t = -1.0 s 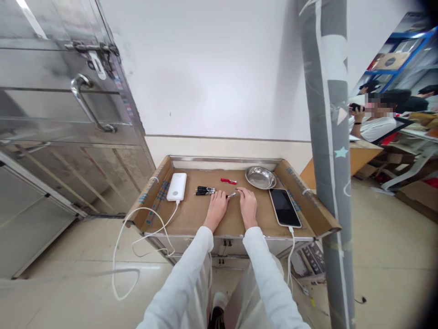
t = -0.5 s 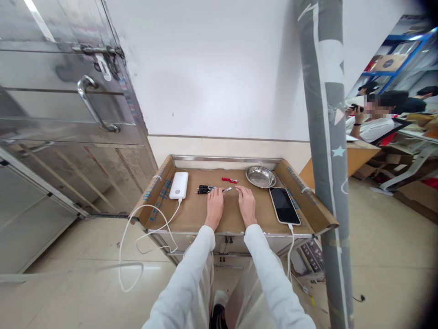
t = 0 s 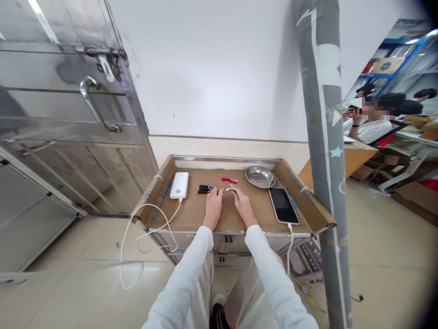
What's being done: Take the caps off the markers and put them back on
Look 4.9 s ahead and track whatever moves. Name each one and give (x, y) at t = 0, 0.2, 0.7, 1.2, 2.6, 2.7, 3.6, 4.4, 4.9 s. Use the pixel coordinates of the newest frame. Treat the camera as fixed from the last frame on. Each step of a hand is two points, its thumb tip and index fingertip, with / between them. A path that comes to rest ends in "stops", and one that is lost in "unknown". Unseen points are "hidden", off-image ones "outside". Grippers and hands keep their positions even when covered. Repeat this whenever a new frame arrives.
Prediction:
black-capped marker: (227, 190) (224, 193) (207, 192) stops
left hand: (220, 196)/(224, 191) (223, 196)/(226, 192) (209, 197)/(210, 193) (210, 197)/(211, 191) (226, 191)/(229, 190) stops

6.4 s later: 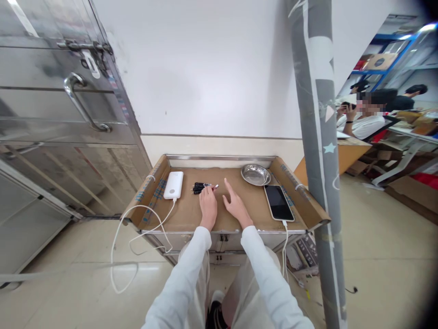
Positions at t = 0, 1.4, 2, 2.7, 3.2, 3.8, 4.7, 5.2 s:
red-capped marker: (211, 186) (206, 189) (223, 189) (221, 184) (228, 187) (227, 190) (227, 185) (227, 184)
left hand: (215, 191)/(215, 189) (209, 196)/(210, 195) (225, 191)/(225, 186) (216, 184)/(217, 180) (223, 191)/(227, 187) (226, 194)/(229, 194) (219, 191)/(221, 190) (211, 193)/(212, 191)
right hand: (226, 197)/(225, 182) (235, 198)/(232, 191) (228, 184)/(226, 190) (230, 187)/(229, 186) (227, 193)/(222, 193) (232, 193)/(226, 194) (237, 193)/(231, 190) (235, 193)/(230, 190)

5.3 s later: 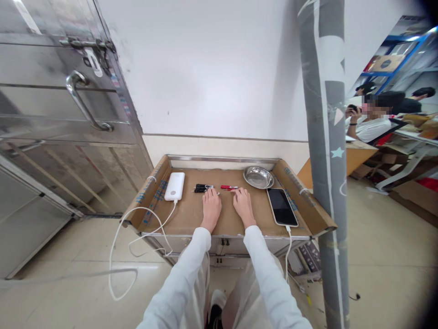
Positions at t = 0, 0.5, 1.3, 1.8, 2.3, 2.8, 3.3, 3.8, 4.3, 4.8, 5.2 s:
black-capped marker: (213, 193) (224, 193) (221, 190) (220, 190) (220, 192) (220, 191) (226, 192) stops
left hand: (216, 196)/(217, 194) (227, 196)/(226, 194) (216, 189)/(216, 186) (211, 188)/(213, 185) (210, 188)/(212, 186) (210, 188)/(212, 187) (221, 194)/(226, 192) (226, 196)/(230, 192) (225, 196)/(227, 196) (222, 193)/(222, 193) (223, 193)/(223, 194)
right hand: (237, 195)/(231, 192) (229, 198)/(224, 193) (231, 195)/(227, 189) (230, 194)/(228, 192) (228, 196)/(225, 194) (231, 194)/(229, 194) (233, 193)/(231, 192) (231, 195)/(229, 192) (232, 195)/(229, 192) (234, 194)/(231, 194) (237, 194)/(231, 194)

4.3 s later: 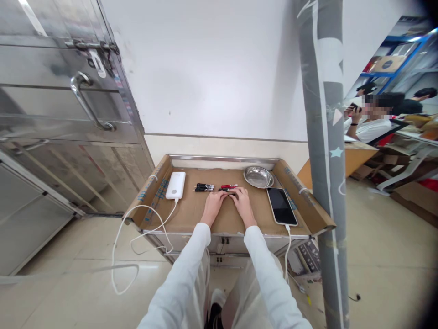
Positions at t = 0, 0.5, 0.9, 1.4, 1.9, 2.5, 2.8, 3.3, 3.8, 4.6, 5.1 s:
black-capped marker: (203, 190) (203, 190) (203, 190) (203, 190) (206, 192) (224, 194) (226, 192) (224, 190) (224, 191) (229, 191) (227, 192)
left hand: (226, 195)/(228, 195) (222, 192)/(222, 192) (223, 192)/(223, 193) (211, 192)/(213, 188) (213, 190)/(213, 190) (228, 194)/(226, 190) (225, 191)/(223, 185) (218, 188)/(218, 183) (217, 189)/(218, 184) (225, 192)/(226, 190) (224, 195)/(228, 190)

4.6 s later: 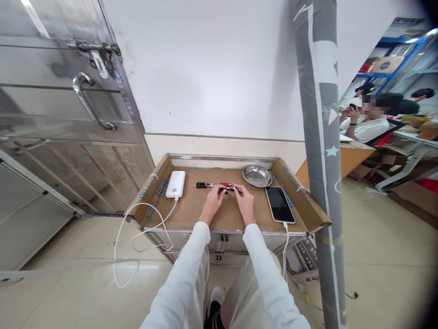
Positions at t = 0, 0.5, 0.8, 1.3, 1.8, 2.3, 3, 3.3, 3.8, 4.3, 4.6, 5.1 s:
black-capped marker: (205, 186) (205, 186) (205, 186) (205, 186) (205, 186) (204, 188) (206, 189) (223, 193) (223, 190) (222, 190) (226, 192) (227, 192)
left hand: (224, 191)/(225, 188) (223, 193)/(227, 188) (226, 195)/(230, 192) (224, 195)/(227, 194) (224, 193)/(225, 193) (207, 190)/(208, 184) (213, 188)/(212, 188) (227, 194)/(227, 191) (224, 191)/(221, 185) (216, 188)/(215, 183) (226, 195)/(227, 194) (224, 196)/(227, 196)
right hand: (235, 189)/(234, 187) (232, 192)/(229, 190) (231, 194)/(227, 192) (231, 195)/(228, 193) (233, 194)/(230, 193) (233, 198)/(225, 195) (232, 196)/(226, 195) (232, 196)/(227, 187) (229, 197)/(224, 191) (230, 195)/(227, 192) (236, 192)/(232, 189) (231, 195)/(226, 191)

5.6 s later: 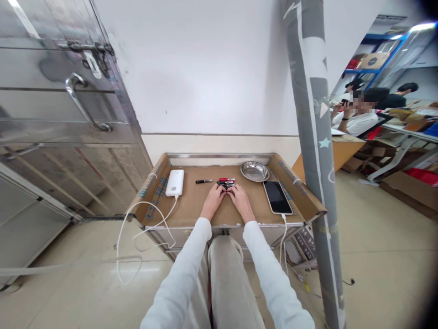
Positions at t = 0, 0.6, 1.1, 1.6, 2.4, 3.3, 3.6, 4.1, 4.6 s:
black-capped marker: (204, 181) (204, 181) (204, 184) (222, 186) (218, 184) (224, 192) stops
left hand: (225, 192)/(226, 192) (210, 187)/(212, 181) (207, 185)/(207, 185) (223, 187)/(222, 184) (212, 183)/(212, 179) (219, 188)/(220, 188) (216, 204)/(218, 201) (223, 193)/(224, 193) (212, 189)/(214, 187)
right hand: (229, 192)/(227, 192) (235, 192)/(230, 193) (233, 189)/(229, 185) (229, 191)/(223, 183) (229, 190)/(225, 188) (229, 192)/(226, 189) (227, 195)/(224, 193) (232, 192)/(229, 192) (239, 190)/(236, 189)

